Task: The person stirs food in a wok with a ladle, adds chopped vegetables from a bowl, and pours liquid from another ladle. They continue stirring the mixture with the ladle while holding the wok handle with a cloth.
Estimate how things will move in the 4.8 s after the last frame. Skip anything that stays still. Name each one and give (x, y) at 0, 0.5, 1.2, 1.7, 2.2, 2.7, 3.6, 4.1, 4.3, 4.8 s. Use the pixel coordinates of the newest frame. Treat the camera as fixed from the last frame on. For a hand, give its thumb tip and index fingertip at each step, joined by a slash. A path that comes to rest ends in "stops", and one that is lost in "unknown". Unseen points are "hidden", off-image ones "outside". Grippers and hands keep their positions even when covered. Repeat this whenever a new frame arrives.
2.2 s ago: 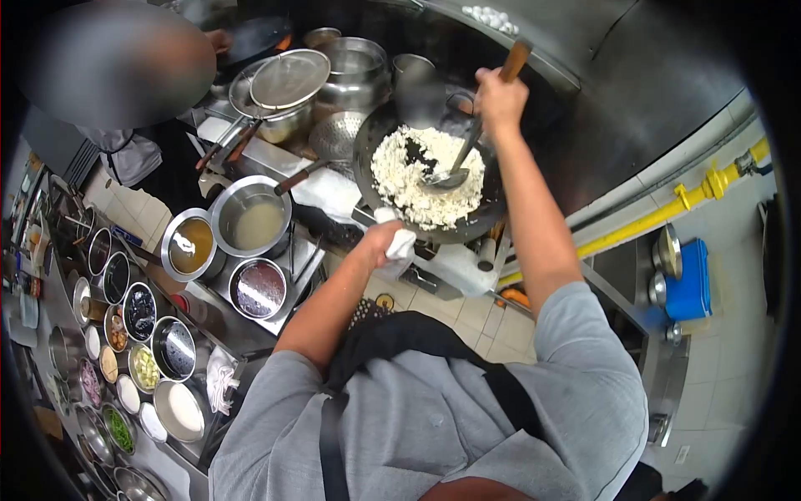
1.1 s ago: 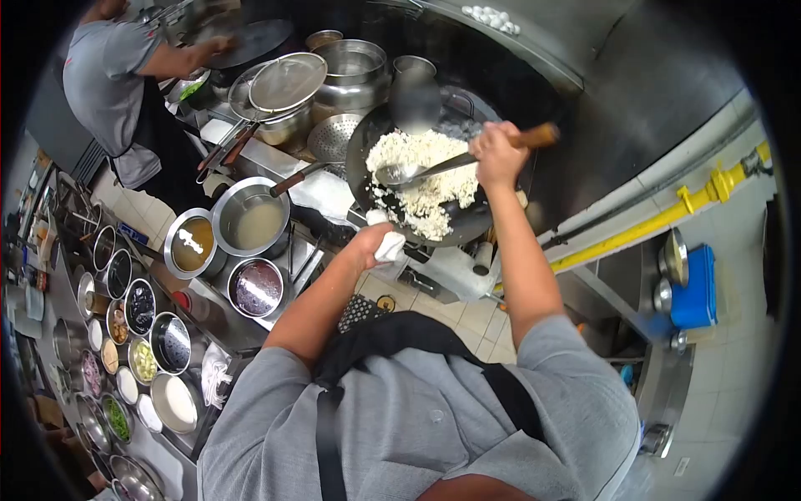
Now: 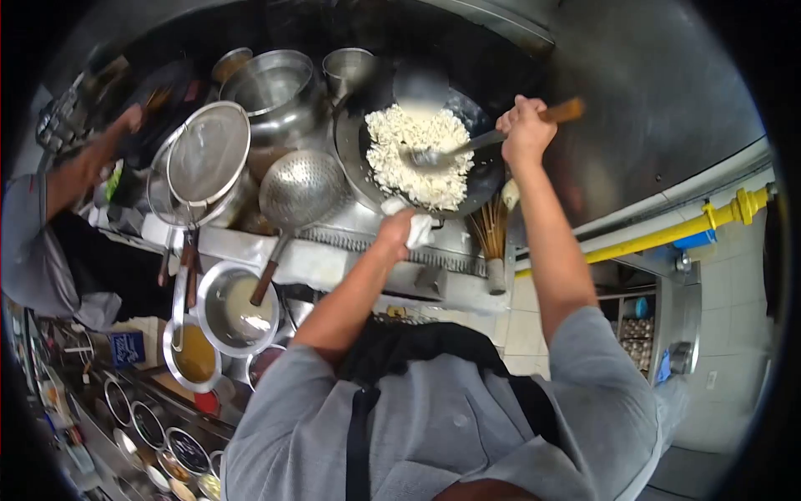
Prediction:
black wok: (419, 144) (423, 170) (431, 166) (425, 165) (432, 148) (431, 153) (416, 137) (405, 133) (405, 132) (410, 211)
steel ladle with wooden handle: (486, 139) (519, 111) (508, 136) (537, 91) (501, 140) (489, 135) (466, 111) (440, 106) (446, 84) (494, 200)
white cloth: (413, 225) (393, 295) (404, 271) (410, 278) (417, 229) (410, 245) (410, 207) (407, 209) (408, 208) (412, 310)
left hand: (418, 211)/(423, 214) (397, 265)/(402, 264) (403, 255)/(408, 255) (416, 254)/(420, 249) (417, 214)/(426, 217) (411, 230)/(418, 233) (406, 185)/(411, 190) (406, 195)/(410, 198) (406, 194)/(412, 201) (408, 300)/(406, 306)
right hand: (526, 91)/(530, 107) (570, 63)/(572, 77) (540, 97)/(545, 115) (582, 42)/(587, 59) (521, 87)/(532, 102) (514, 103)/(524, 119) (481, 57)/(489, 67) (462, 61)/(469, 74) (468, 25)/(475, 39) (525, 138)/(540, 158)

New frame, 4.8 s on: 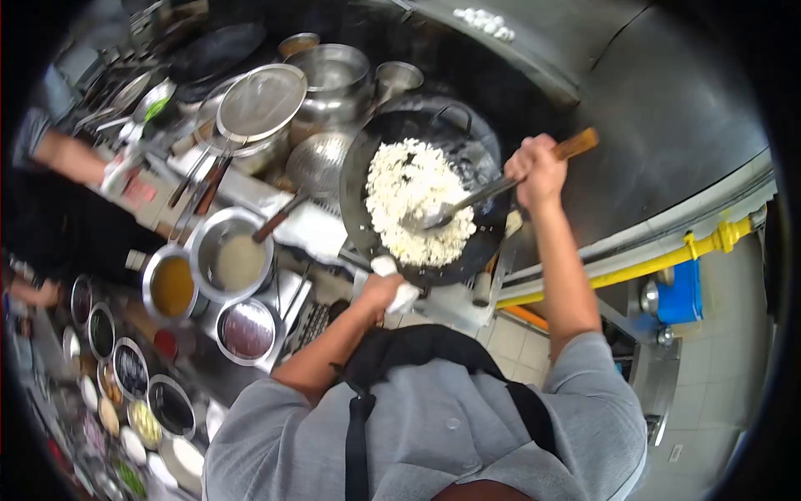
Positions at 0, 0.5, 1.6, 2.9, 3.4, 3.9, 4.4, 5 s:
steel ladle with wooden handle: (496, 187) (478, 208) (478, 168) (496, 183) (463, 218) (446, 276) stops
white cloth: (399, 291) (396, 295) (400, 294) (397, 294) (395, 294) (364, 399) outside outside
left hand: (398, 278)/(394, 286) (402, 277)/(407, 281) (403, 280)/(406, 282) (402, 276)/(407, 278) (400, 277)/(405, 282) (371, 384)/(374, 385) outside outside
right hand: (528, 137)/(538, 155) (530, 175)/(534, 191) (510, 123)/(515, 141) (539, 144)/(544, 161) (486, 211)/(487, 222) (437, 355)/(439, 339) (382, 372)/(379, 358) (344, 422)/(338, 408)

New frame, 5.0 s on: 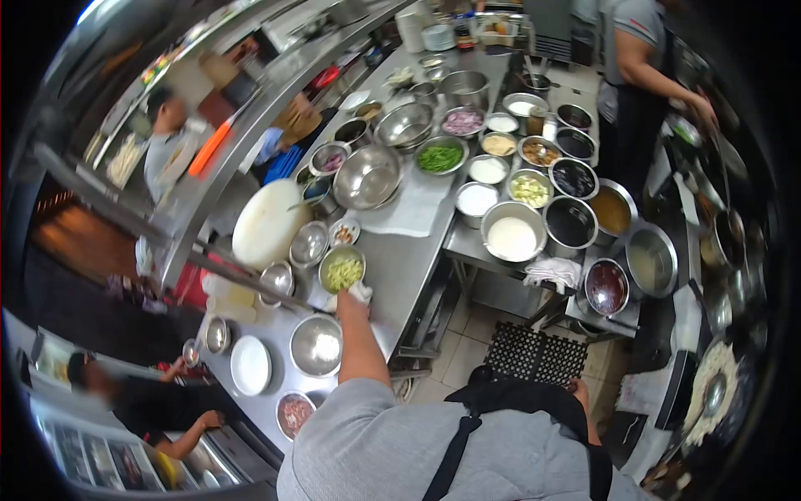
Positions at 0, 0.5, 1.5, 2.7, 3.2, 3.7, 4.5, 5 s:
steel ladle with wooden handle: (696, 423) (696, 423) (697, 458) (635, 223) (601, 171) (611, 164) (643, 180) hidden
white cloth: (359, 294) (561, 304) (748, 336) (432, 297) (455, 243) (460, 225) (519, 234) (632, 306)
small steel vegetable bowl: (342, 269) (591, 256) (741, 356) (321, 336) stops
left hand: (346, 282)/(352, 282) (580, 282)/(582, 273) (740, 347)/(745, 327) (434, 287)/(421, 281) (461, 235)/(455, 229) (467, 218)/(461, 211) (521, 226)/(530, 226) (639, 302)/(640, 306)
right hand: (561, 389)/(571, 382) (675, 471)/(667, 449) (676, 478)/(684, 471) (651, 267)/(643, 262) (602, 184)/(606, 190) (614, 170)/(610, 172) (660, 194)/(643, 186) (732, 422)/(731, 418)

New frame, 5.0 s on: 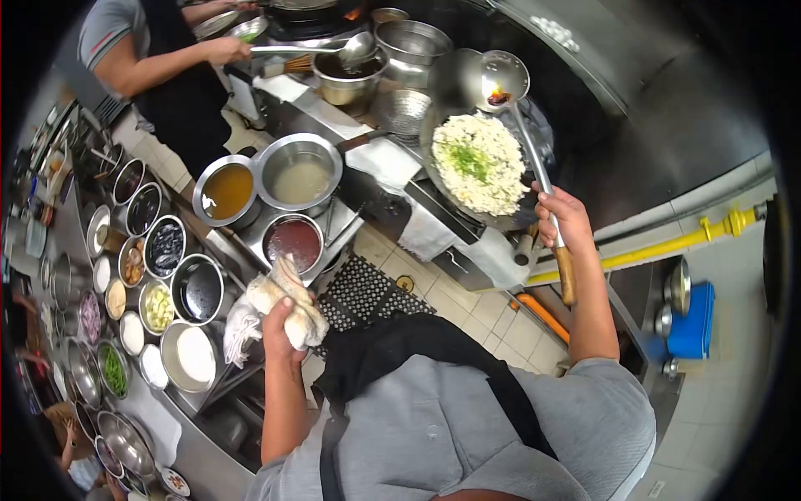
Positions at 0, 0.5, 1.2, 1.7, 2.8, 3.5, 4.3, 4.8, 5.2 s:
black wok: (486, 160) (486, 160) (486, 160) (486, 160) (486, 160) (495, 151) (507, 128) (500, 143) (509, 132)
steel ladle with wooden handle: (536, 163) (544, 187) (151, 233) (150, 238) (500, 212) (582, 224) (576, 177) (548, 162) (539, 172)
white cloth: (288, 304) (309, 311) (185, 375) (186, 371) (327, 287) (464, 222) (473, 159) (473, 199) (481, 168)
left hand: (285, 298)/(297, 282) (310, 304)/(317, 289) (175, 373)/(186, 353) (178, 369)/(191, 353) (331, 276)/(339, 275) (472, 209)/(478, 212) (479, 149)/(481, 155) (482, 178)/(484, 180) (488, 162)/(493, 167)
right hand: (542, 193)/(533, 186) (535, 211)/(534, 212) (164, 247)/(170, 249) (160, 249)/(165, 250) (515, 262)/(492, 244) (586, 255)/(576, 244) (581, 202)/(574, 200) (553, 195)/(560, 180) (543, 199)/(550, 182)

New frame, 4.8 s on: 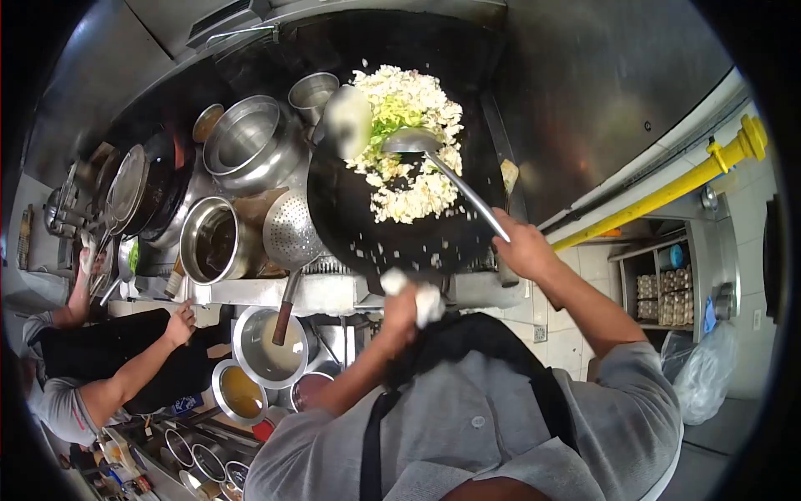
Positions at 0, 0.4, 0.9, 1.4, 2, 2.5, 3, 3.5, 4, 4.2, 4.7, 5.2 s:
black wok: (403, 188) (403, 157) (393, 173) (401, 156) (393, 182) (395, 158) (395, 171) (396, 145) stops
steel ladle with wooden handle: (468, 194) (466, 211) (449, 144) (444, 99) (473, 116) (430, 139) (447, 91) (413, 97) (394, 103) (415, 107) (399, 99) (419, 105)
white cloth: (419, 301) (405, 246) (407, 251) (399, 244) (406, 296) (401, 248) (411, 286) (403, 225) stops
left hand: (412, 271)/(416, 264) (406, 233)/(415, 233) (401, 230)/(412, 233) (396, 228)/(403, 229) (398, 279)/(408, 275) (396, 234)/(404, 239) (404, 258)/(408, 259) (396, 214)/(401, 216) stops
right hand: (499, 237)/(496, 205) (490, 246)/(486, 210) (450, 86)/(467, 103) (481, 36)/(487, 54) (486, 46)/(504, 64) (440, 99)/(452, 112) (465, 39)/(475, 51) (405, 34)/(416, 41) (384, 47)/(394, 53) (410, 51)/(416, 63) (395, 51)/(404, 58) (397, 45)/(414, 51)

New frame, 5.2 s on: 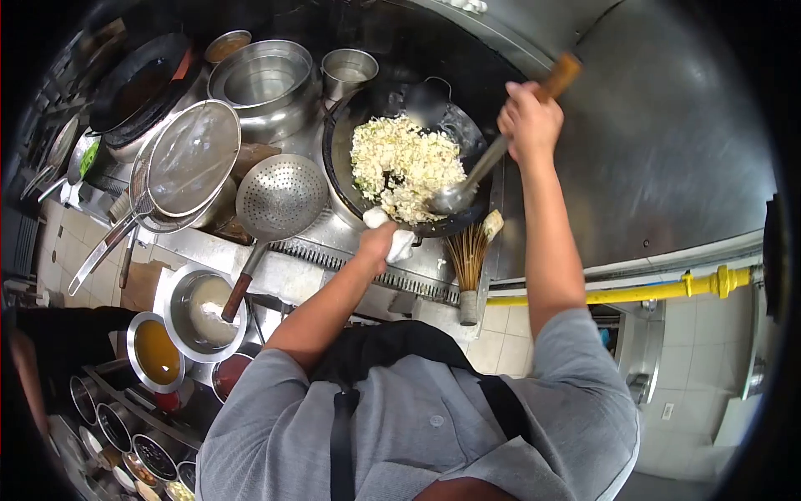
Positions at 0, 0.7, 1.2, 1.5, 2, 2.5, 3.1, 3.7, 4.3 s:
steel ladle with wooden handle: (498, 148) (452, 132) (467, 131) (479, 132) (502, 154) (456, 137) (454, 128) (473, 126) (462, 194)
right hand: (511, 87)/(523, 102) (474, 84)/(485, 98) (489, 87)/(494, 102) (500, 86)/(505, 99) (530, 95)/(541, 114) (477, 93)/(485, 107) (473, 71)/(481, 80) (484, 68)/(491, 77) (486, 198)/(495, 190)

